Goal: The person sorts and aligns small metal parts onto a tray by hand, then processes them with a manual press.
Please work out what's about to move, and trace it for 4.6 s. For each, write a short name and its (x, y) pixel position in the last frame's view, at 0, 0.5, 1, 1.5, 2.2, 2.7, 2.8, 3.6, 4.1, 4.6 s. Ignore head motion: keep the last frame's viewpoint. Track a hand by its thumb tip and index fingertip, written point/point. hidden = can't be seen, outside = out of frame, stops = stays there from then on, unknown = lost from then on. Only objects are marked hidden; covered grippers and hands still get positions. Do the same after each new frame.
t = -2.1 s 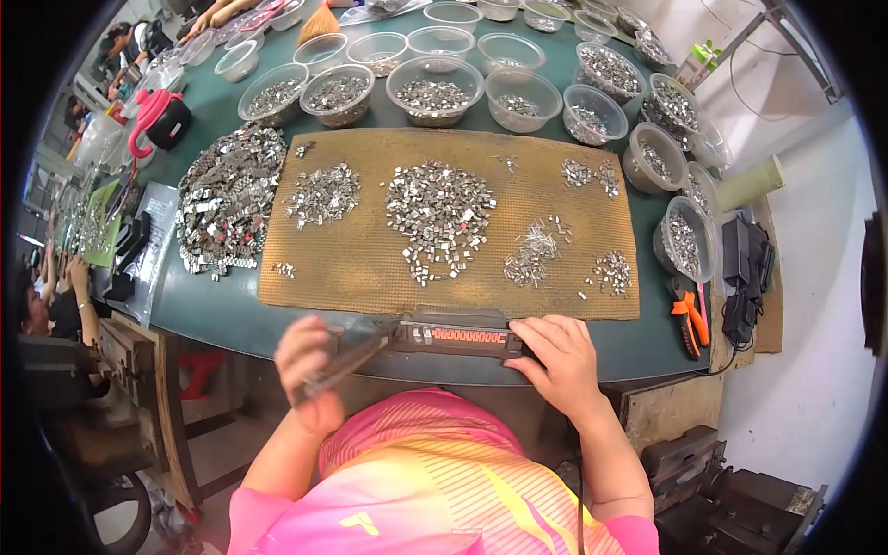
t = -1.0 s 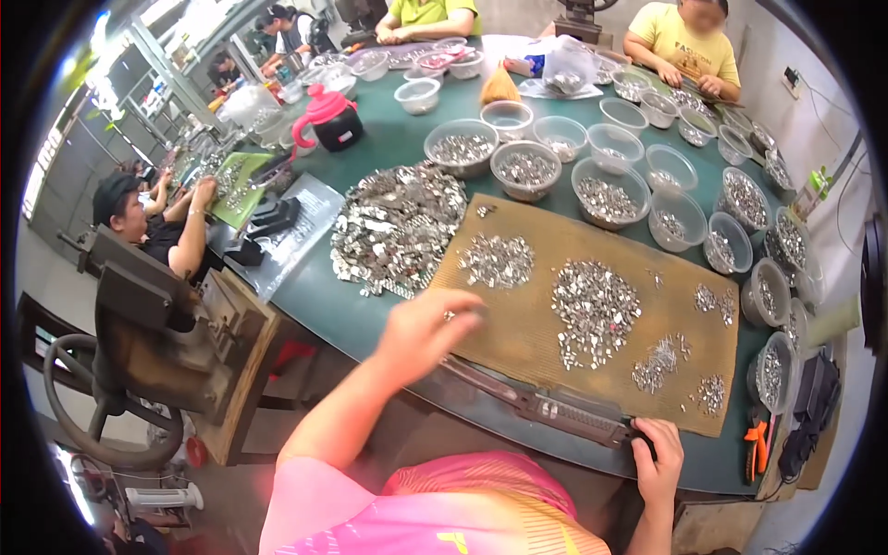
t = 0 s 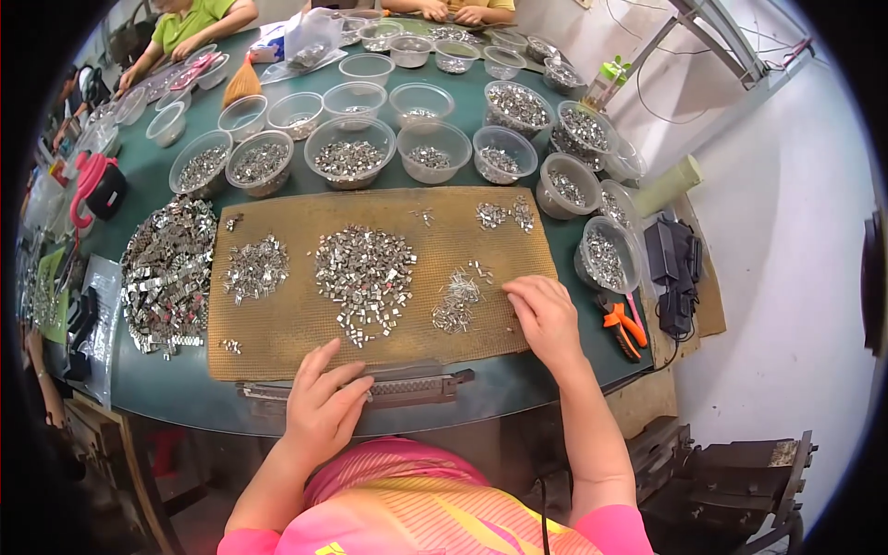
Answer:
left hand: (360, 395)/(368, 380) (358, 393)/(366, 378) (359, 395)/(365, 381) (359, 395)/(367, 382) (363, 385)/(369, 366) (402, 365)/(403, 356) (401, 365)/(402, 359) (439, 335)/(447, 325) (503, 327)/(503, 318) (507, 330)/(506, 324)
right hand: (512, 297)/(511, 288) (497, 310)/(479, 286) (485, 333)/(458, 304) (495, 345)/(476, 328) (488, 310)/(489, 302) (447, 389)/(443, 380) (446, 388)/(442, 381) (520, 333)/(521, 326) stops

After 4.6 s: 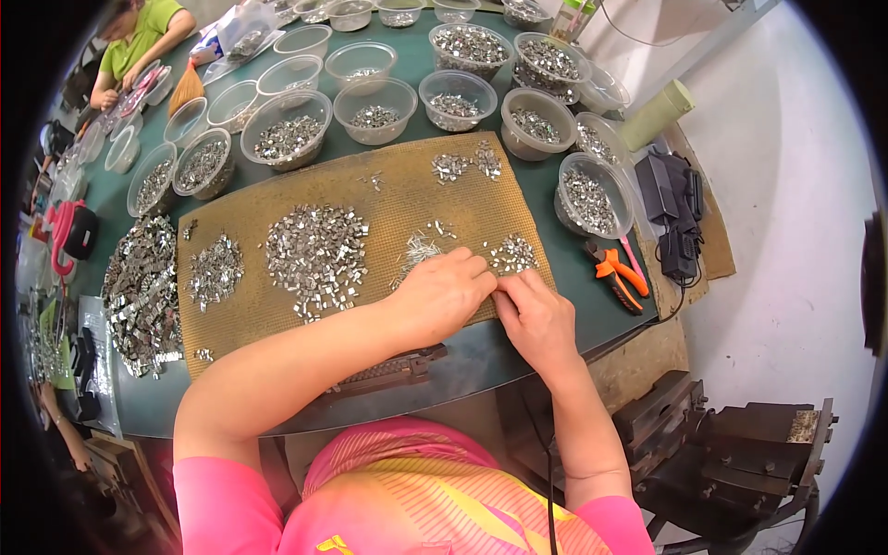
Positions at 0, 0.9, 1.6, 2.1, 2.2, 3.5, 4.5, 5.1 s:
left hand: (481, 297)/(478, 290) (385, 382)/(382, 373) (386, 378)/(386, 365) (386, 377)/(385, 360) (386, 376)/(386, 360) (343, 378)/(338, 360) (365, 376)/(361, 354) (313, 375)/(306, 358)
right hand: (497, 291)/(499, 288) (409, 376)/(402, 365) (423, 365)/(419, 355) (498, 280)/(499, 273) (498, 278)/(499, 272) (401, 377)/(390, 366) (510, 283)/(515, 280) (515, 288)/(519, 283)

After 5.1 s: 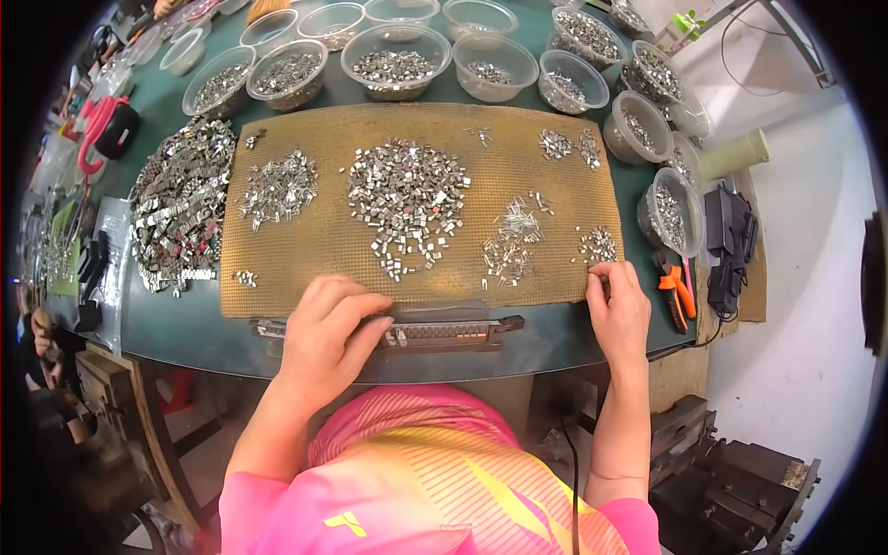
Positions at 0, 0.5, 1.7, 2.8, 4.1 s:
left hand: (379, 323)/(381, 303) (260, 284)/(251, 269) (241, 306)/(237, 292) (270, 292)/(265, 288) (437, 346)/(440, 337)
right hand: (593, 277)/(598, 273) (601, 274)/(602, 269) (288, 261)/(278, 256) (476, 297)/(476, 292) (465, 341)/(465, 330)

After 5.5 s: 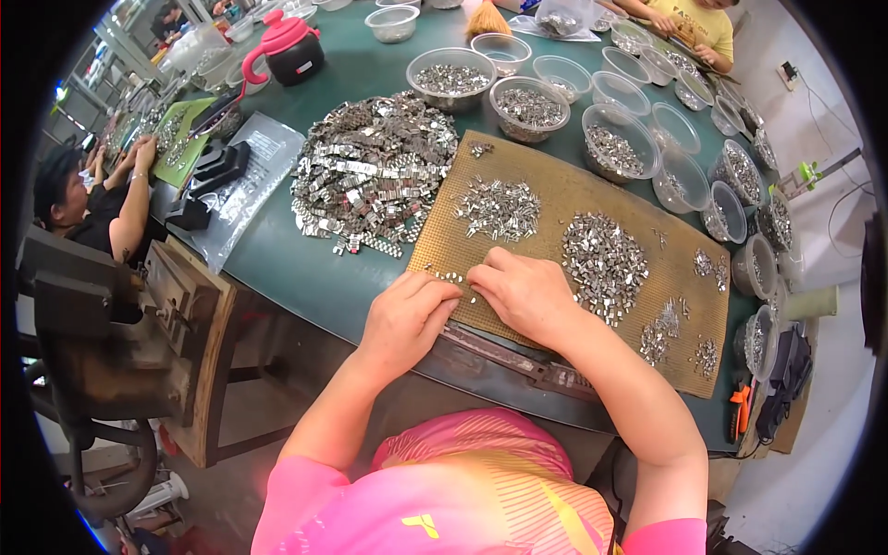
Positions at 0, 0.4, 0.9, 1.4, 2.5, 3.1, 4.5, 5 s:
left hand: (451, 302)/(453, 292) (469, 304)/(474, 296) (474, 297)/(473, 292) (568, 373)/(578, 363) (469, 339)/(473, 298) (435, 315)/(442, 295) (436, 289)/(433, 280) (435, 287)/(431, 282)
right hand: (478, 290)/(475, 281) (541, 314)/(546, 306) (600, 391)/(608, 384) (599, 392)/(607, 383) (582, 368)/(594, 359) (504, 305)/(503, 296) (564, 341)/(566, 332) (590, 388)/(595, 380)

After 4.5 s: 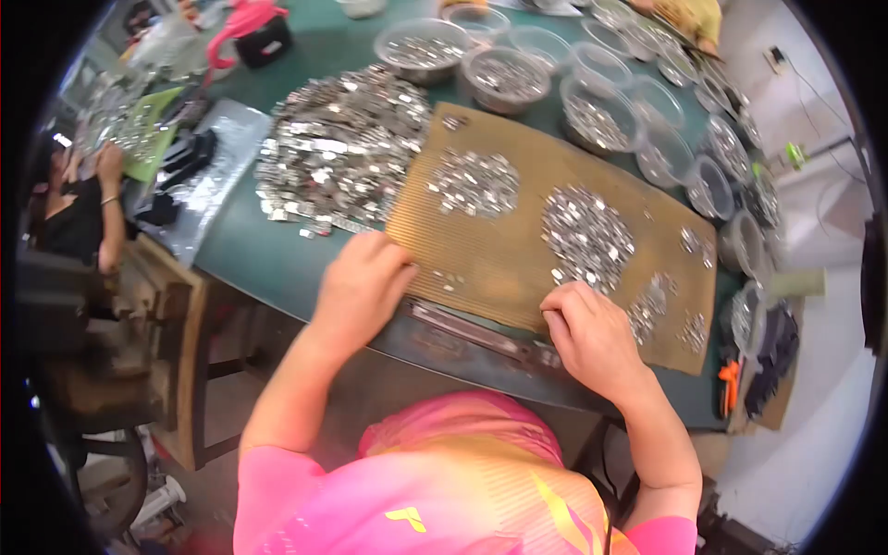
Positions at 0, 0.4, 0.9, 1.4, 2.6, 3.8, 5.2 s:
left hand: (408, 269)/(404, 260) (407, 268)/(402, 262) (404, 269)/(400, 261) (393, 277)/(397, 265) (399, 271)/(398, 263) (551, 366)/(561, 355) (557, 333)/(570, 270)
right hand: (546, 319)/(547, 310) (575, 368)/(580, 360) (567, 352)/(568, 343) (467, 285)/(465, 275) (541, 312)/(546, 304) (594, 358)/(596, 346) (586, 319)/(581, 279)

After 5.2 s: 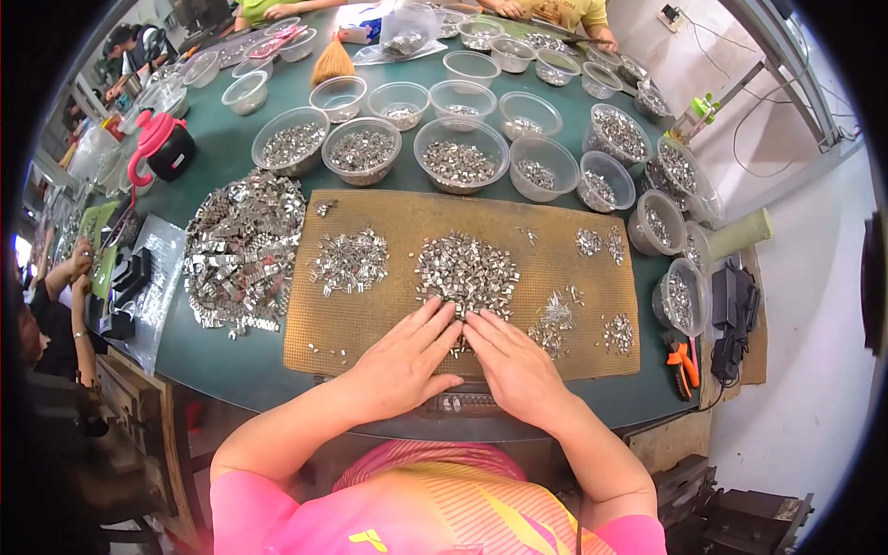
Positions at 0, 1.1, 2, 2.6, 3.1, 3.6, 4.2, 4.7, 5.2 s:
left hand: (456, 380)/(454, 320) (448, 362)/(448, 307) (408, 268)/(411, 256) (412, 259)/(409, 251) (399, 313)/(402, 301) (428, 356)/(432, 346) (509, 406)/(512, 398) (500, 405)/(511, 397) (464, 370)/(471, 358)
right hand: (484, 361)/(468, 326) (519, 386)/(502, 368) (523, 365)/(529, 361) (520, 401)/(524, 391) (528, 388)/(531, 377) (513, 355)/(516, 349) (521, 366)/(524, 359) (519, 366)/(522, 360) (511, 407)/(518, 396)

